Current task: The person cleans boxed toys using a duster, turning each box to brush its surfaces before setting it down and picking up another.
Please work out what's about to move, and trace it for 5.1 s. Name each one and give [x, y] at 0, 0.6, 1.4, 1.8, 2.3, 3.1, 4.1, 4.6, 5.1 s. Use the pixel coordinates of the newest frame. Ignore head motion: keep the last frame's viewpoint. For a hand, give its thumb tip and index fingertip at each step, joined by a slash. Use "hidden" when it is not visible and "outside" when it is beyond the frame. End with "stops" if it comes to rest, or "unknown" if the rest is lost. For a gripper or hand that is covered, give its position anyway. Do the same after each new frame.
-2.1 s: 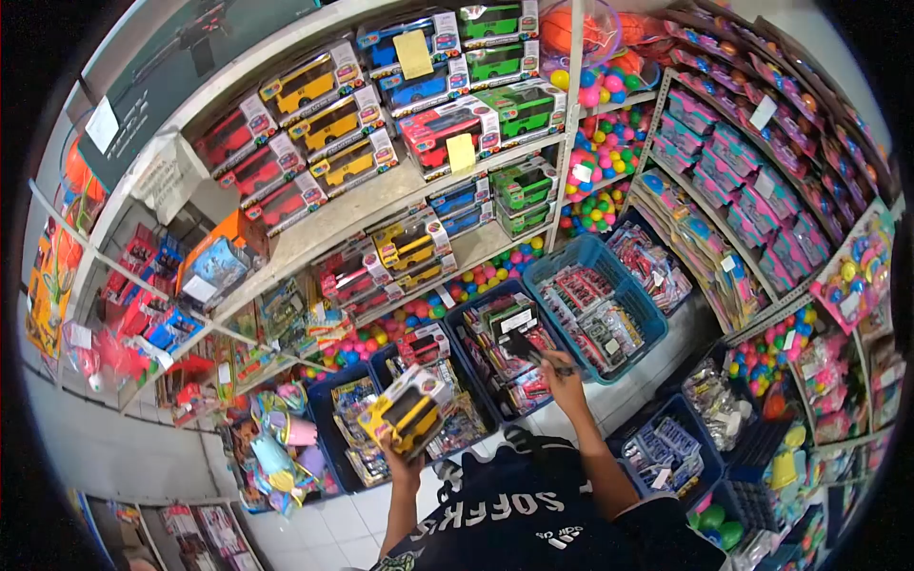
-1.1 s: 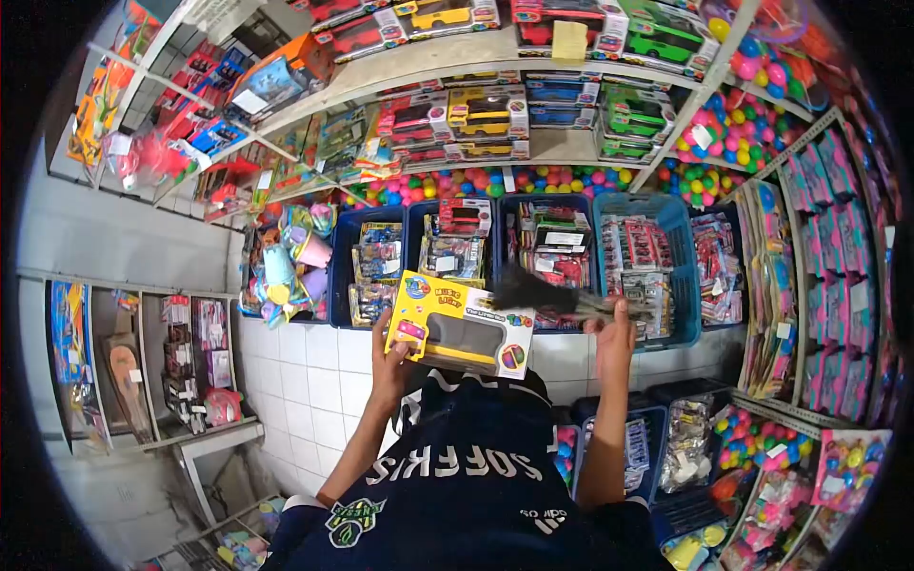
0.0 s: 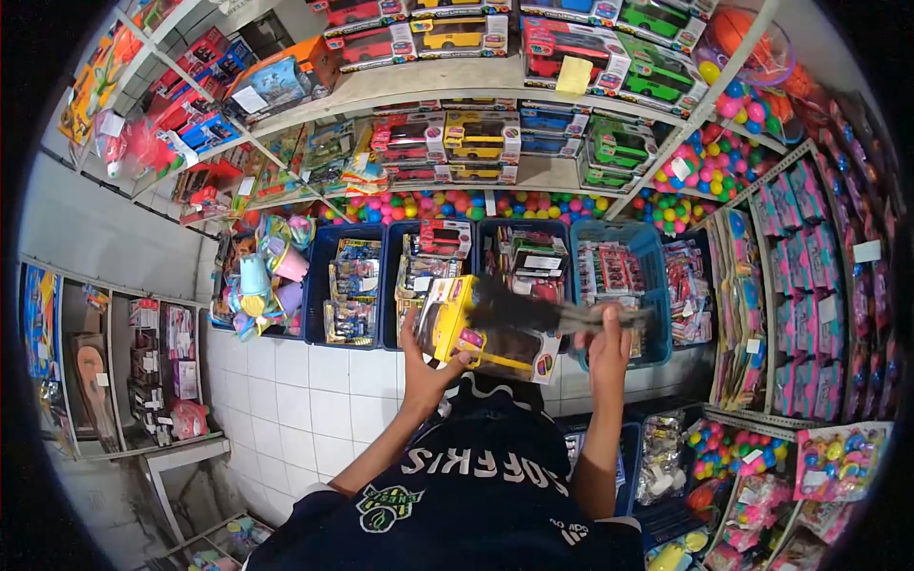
yellow and white boxed toy bus: [488, 331] [439, 345] [465, 351] [458, 349] [450, 346] [489, 327] [611, 307] [624, 303] [602, 304]
black feather duster: [550, 314] [487, 353] [522, 316] [501, 350] [492, 344] [585, 367] [682, 358] [695, 344] [678, 340]
left hand: [467, 355]/[419, 311] [450, 381]/[377, 330] [454, 382]/[393, 331] [440, 374]/[387, 331] [427, 372]/[381, 337] [446, 339]/[416, 316] [577, 308]/[552, 284] [596, 305]/[569, 281] [571, 316]/[539, 292]
right hand: [617, 308]/[599, 312] [557, 295]/[539, 301] [592, 308]/[574, 310] [568, 318]/[552, 324] [558, 313]/[544, 317] [644, 343]/[628, 347] [720, 346]/[706, 352] [737, 330]/[721, 335] [720, 316]/[707, 323]

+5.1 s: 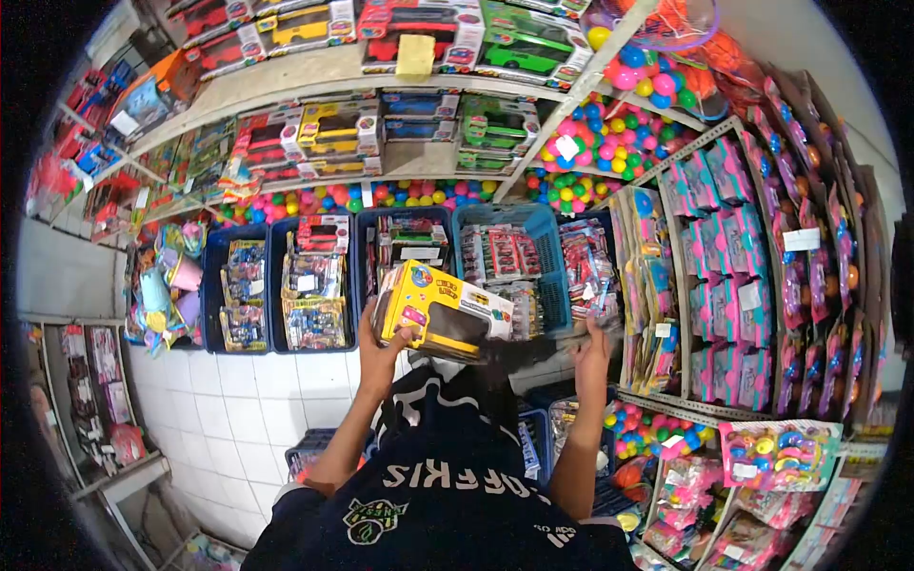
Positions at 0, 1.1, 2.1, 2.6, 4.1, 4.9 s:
yellow and white boxed toy bus: [443, 313] [379, 361] [371, 351] [377, 354] [394, 377] [379, 378]
black feather duster: [543, 347] [484, 309] [481, 294] [481, 308] [411, 357] [384, 351]
left hand: [403, 329]/[373, 302] [339, 402]/[323, 385] [325, 393]/[325, 375] [332, 394]/[324, 375] [396, 404]/[325, 372] [412, 413]/[312, 369]
right hand: [595, 320]/[581, 326] [530, 279]/[520, 289] [536, 264]/[522, 274] [529, 274]/[517, 284] [446, 307]/[437, 316] [405, 314]/[401, 318]

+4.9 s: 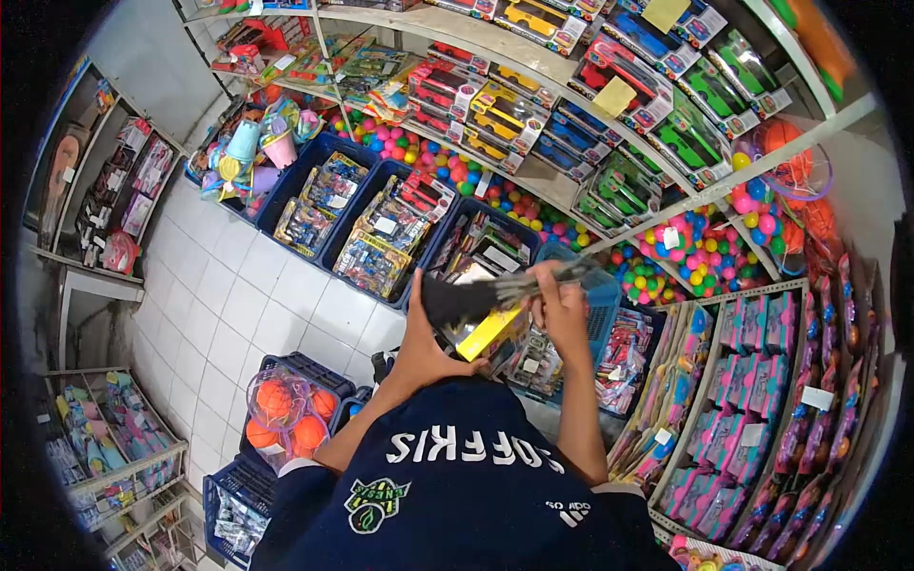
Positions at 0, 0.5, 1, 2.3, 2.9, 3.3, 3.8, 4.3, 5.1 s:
yellow and white boxed toy bus: [478, 313] [466, 319] [474, 325] [494, 342] [498, 344] [497, 346] [492, 347] [461, 341] [467, 340]
black feather duster: [497, 293] [541, 304] [535, 318] [549, 276] [555, 276] [524, 274] [514, 279] [537, 328] [535, 319]
left hand: [485, 361]/[419, 271] [479, 363]/[406, 275] [479, 373]/[415, 282] [489, 379]/[439, 285] [492, 390]/[442, 284] [493, 396]/[445, 288] [488, 396]/[442, 293] [470, 391]/[405, 297] [472, 391]/[409, 292]
right hand: [541, 269]/[527, 275] [596, 269]/[576, 280] [593, 270]/[577, 282] [601, 243]/[585, 257] [607, 244]/[592, 254] [574, 244]/[557, 254] [563, 251]/[546, 262] [592, 275]/[576, 291] [589, 268]/[574, 281]

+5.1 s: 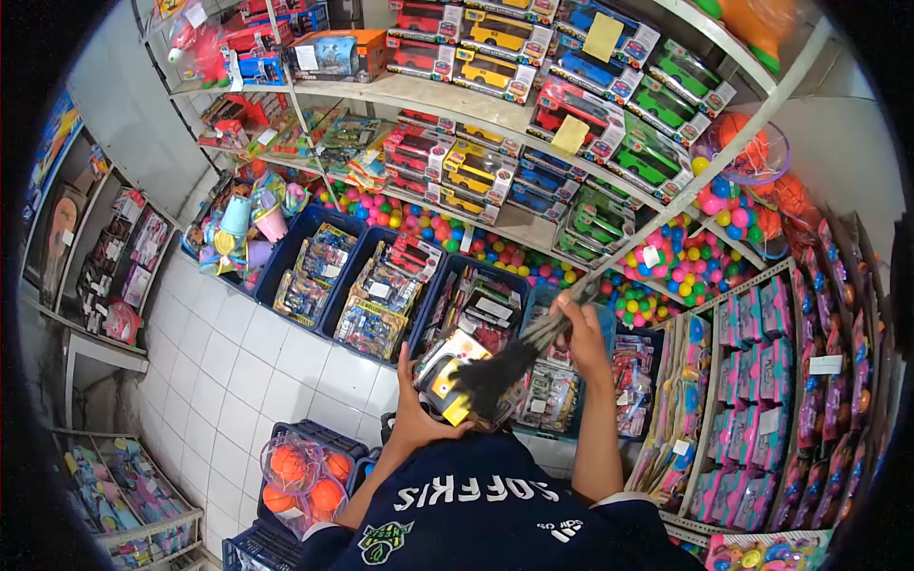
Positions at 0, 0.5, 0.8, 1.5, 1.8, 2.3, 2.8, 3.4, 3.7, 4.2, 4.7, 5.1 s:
yellow and white boxed toy bus: [463, 380] [467, 362] [453, 338] [427, 333] [423, 325] [430, 323] [438, 322] [462, 326] [461, 329] [437, 337] [403, 335] [357, 310]
black feather duster: [523, 353] [558, 353] [579, 365] [555, 344] [551, 343] [556, 363] [561, 310] [574, 328] [576, 325] [550, 351] [481, 304] [423, 259]
left hand: [474, 425]/[405, 343] [434, 374]/[397, 336] [396, 353]/[394, 336] [354, 354]/[386, 340] [344, 353]/[383, 337] [355, 348]/[392, 335] [361, 347]/[397, 334] [387, 339]/[421, 330] [386, 344]/[417, 335] [371, 355]/[386, 341] [338, 347]/[355, 340] [297, 313]/[307, 315]
right hand: [564, 297]/[553, 312] [611, 325]/[600, 335] [637, 339]/[623, 349] [608, 320]/[596, 332] [601, 319]/[588, 332] [609, 324]/[597, 337] [627, 302]/[605, 308] [633, 327]/[613, 333] [635, 329]/[619, 331] [618, 314]/[602, 319] [528, 266]/[521, 279] [475, 215]/[466, 228]

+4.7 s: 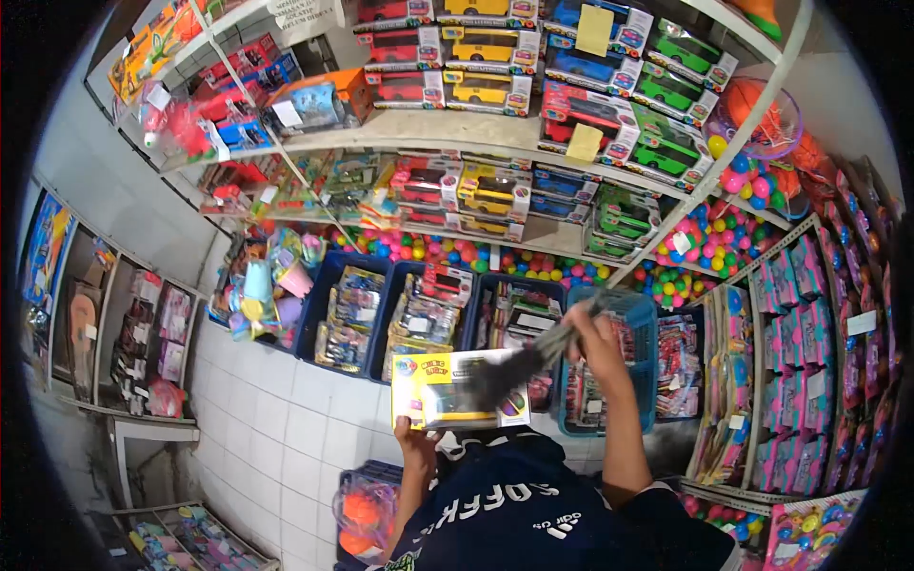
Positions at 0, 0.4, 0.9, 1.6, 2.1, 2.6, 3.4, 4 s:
yellow and white boxed toy bus: [460, 390] [409, 375] [395, 357] [407, 346] [404, 357] [418, 350] [420, 351] [420, 337]
black feather duster: [536, 357] [470, 325] [455, 330] [432, 337] [424, 321] [432, 311] [472, 324] [472, 303]
left hand: [400, 418]/[413, 402] [350, 391]/[359, 387] [334, 376]/[349, 365] [342, 354]/[356, 346] [344, 366]/[347, 349] [365, 360]/[357, 334] [366, 365]/[356, 340] [366, 352]/[355, 331]
right hand: [576, 311]/[570, 323] [514, 270]/[506, 282] [484, 273]/[479, 287] [474, 292]/[472, 304] [472, 267]/[469, 278] [490, 274]/[483, 284] [523, 289]/[514, 304] [530, 274]/[517, 290]

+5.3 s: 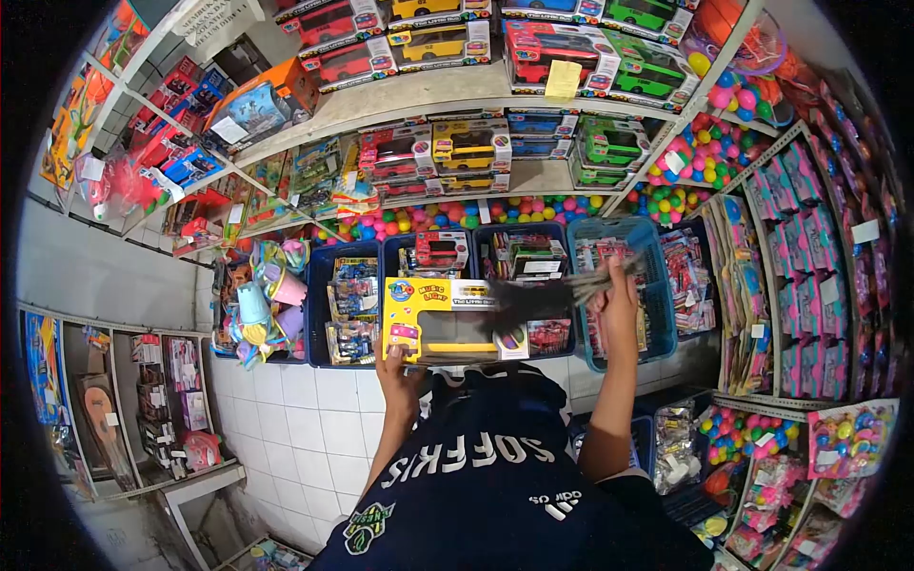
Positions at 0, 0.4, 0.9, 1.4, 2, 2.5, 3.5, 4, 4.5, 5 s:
yellow and white boxed toy bus: [454, 320] [454, 328] [446, 348] [432, 382] [432, 408] [438, 408] [435, 415] [445, 420] [438, 423] [445, 438]
black feather duster: [557, 295] [549, 328] [545, 341] [532, 367] [504, 419] [486, 421] [478, 405] [502, 389] [492, 412] [474, 417]
left hand: [394, 348]/[388, 333] [399, 357]/[388, 341] [391, 377]/[382, 358] [380, 412]/[373, 393] [396, 432]/[376, 411] [402, 427]/[380, 401] [425, 436]/[383, 400] [436, 442]/[395, 401] [445, 454]/[385, 403] [459, 469]/[392, 407]
right hand: [612, 261]/[595, 278] [591, 271]/[583, 287] [596, 297]/[586, 312] [589, 334]/[573, 349] [546, 376]/[540, 387] [535, 386]/[525, 395] [526, 367]/[518, 380] [560, 364]/[544, 375] [544, 370]/[534, 379] [524, 379]/[518, 387]

